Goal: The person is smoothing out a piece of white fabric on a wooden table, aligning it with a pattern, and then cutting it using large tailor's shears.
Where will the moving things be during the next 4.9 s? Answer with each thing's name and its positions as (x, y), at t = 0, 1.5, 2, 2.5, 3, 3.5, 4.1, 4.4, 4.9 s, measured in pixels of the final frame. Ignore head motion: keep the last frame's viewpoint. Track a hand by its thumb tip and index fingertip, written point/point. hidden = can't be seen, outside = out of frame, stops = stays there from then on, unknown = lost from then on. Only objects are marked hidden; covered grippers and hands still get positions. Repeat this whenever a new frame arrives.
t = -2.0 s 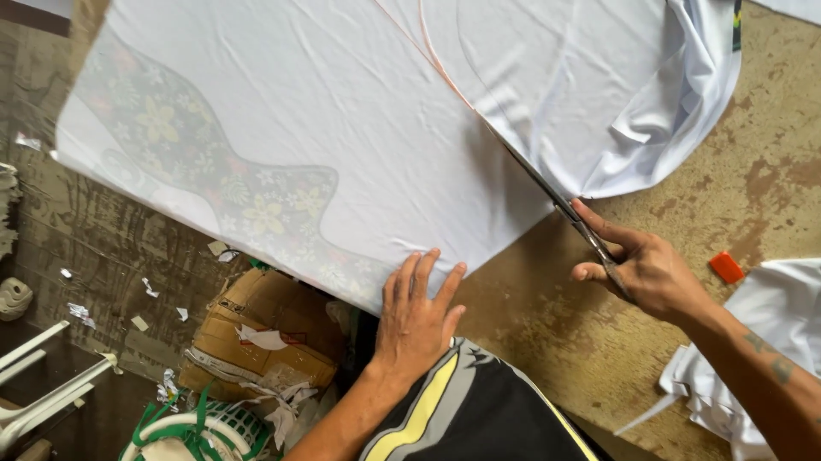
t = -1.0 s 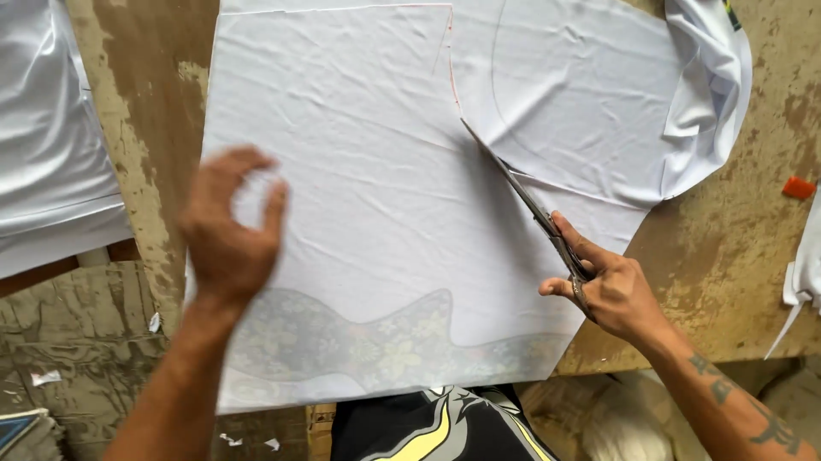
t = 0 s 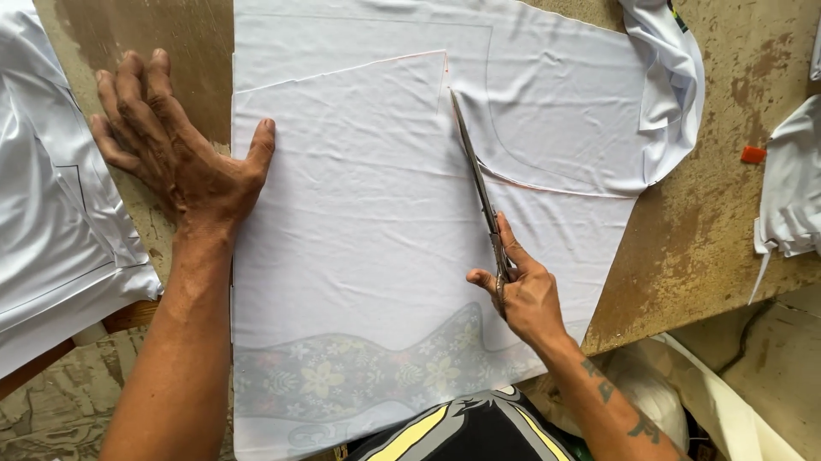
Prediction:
large metal tailor's shears: (491, 224) (615, 61) (534, 31) (523, 32) (470, 46) (411, 53) (383, 53) outside hidden
long curved white fabric offcut: (629, 115) (605, 121) (609, 111) (609, 111) (609, 111) (609, 111) (609, 111) (609, 111) hidden
short white fabric offcut: hidden hidden hidden hidden (330, 16) (330, 16) (330, 16) outside hidden
left hand: (270, 118)/(161, 57) (258, 114)/(146, 56) (245, 110)/(141, 67) (236, 105)/(148, 67) (228, 114)/(138, 67) (217, 122)/(125, 73) (217, 115)/(124, 60) (222, 109)/(128, 44) unknown
right hand: (466, 274)/(499, 217) (623, 116)/(622, 67) (602, 51)/(527, 16) (586, 58)/(516, 20) (531, 75)/(462, 32) (476, 83)/(413, 36) (462, 55)/(381, 38) (517, 67)/outside unknown

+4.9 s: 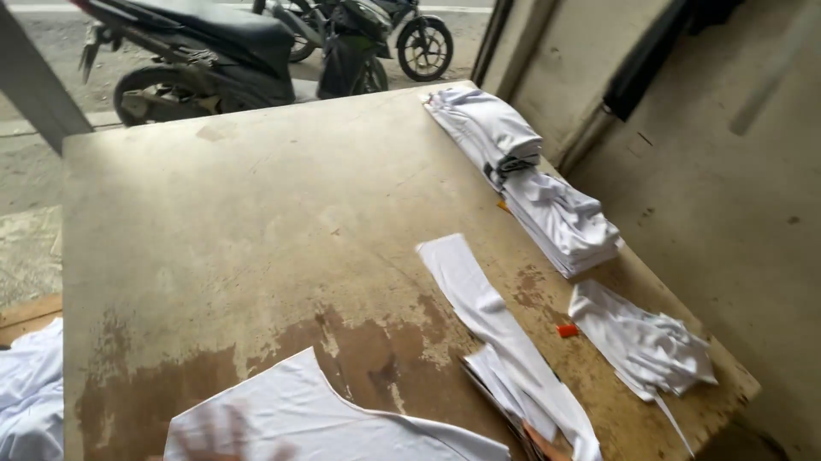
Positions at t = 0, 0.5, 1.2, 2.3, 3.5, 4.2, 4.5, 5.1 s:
white shirt panel with floral print: (308, 423) (328, 361) (344, 411) (297, 386) (325, 397) outside outside outside

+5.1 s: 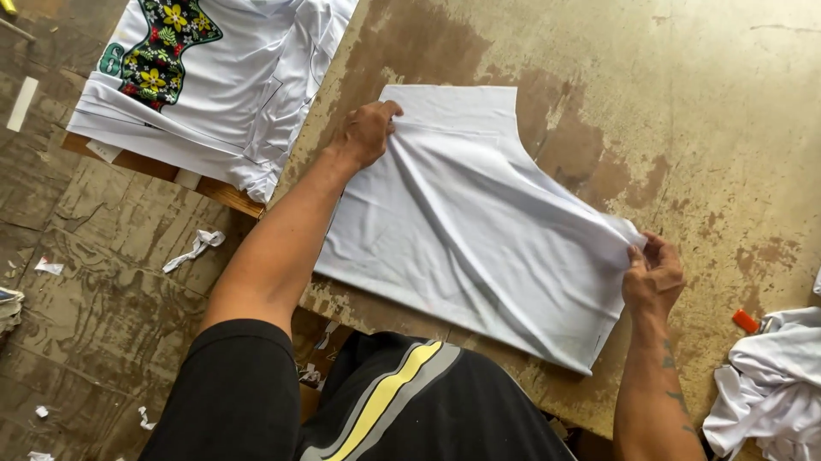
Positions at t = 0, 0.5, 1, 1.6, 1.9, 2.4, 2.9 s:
white shirt panel with floral print: (475, 230) (465, 252) (474, 230) (548, 246) (537, 237) (578, 282) outside
left hand: (387, 128)/(398, 108) (327, 292)/(335, 291) (350, 200)/(358, 196) (505, 287)/(497, 235) (476, 226)/(467, 204) (529, 281)/(509, 263) outside
right hand: (632, 247)/(646, 235) (577, 375)/(568, 361) (645, 288)/(635, 293) (696, 299)/(711, 315) (526, 260)/(547, 244) (636, 328)/(655, 325) outside

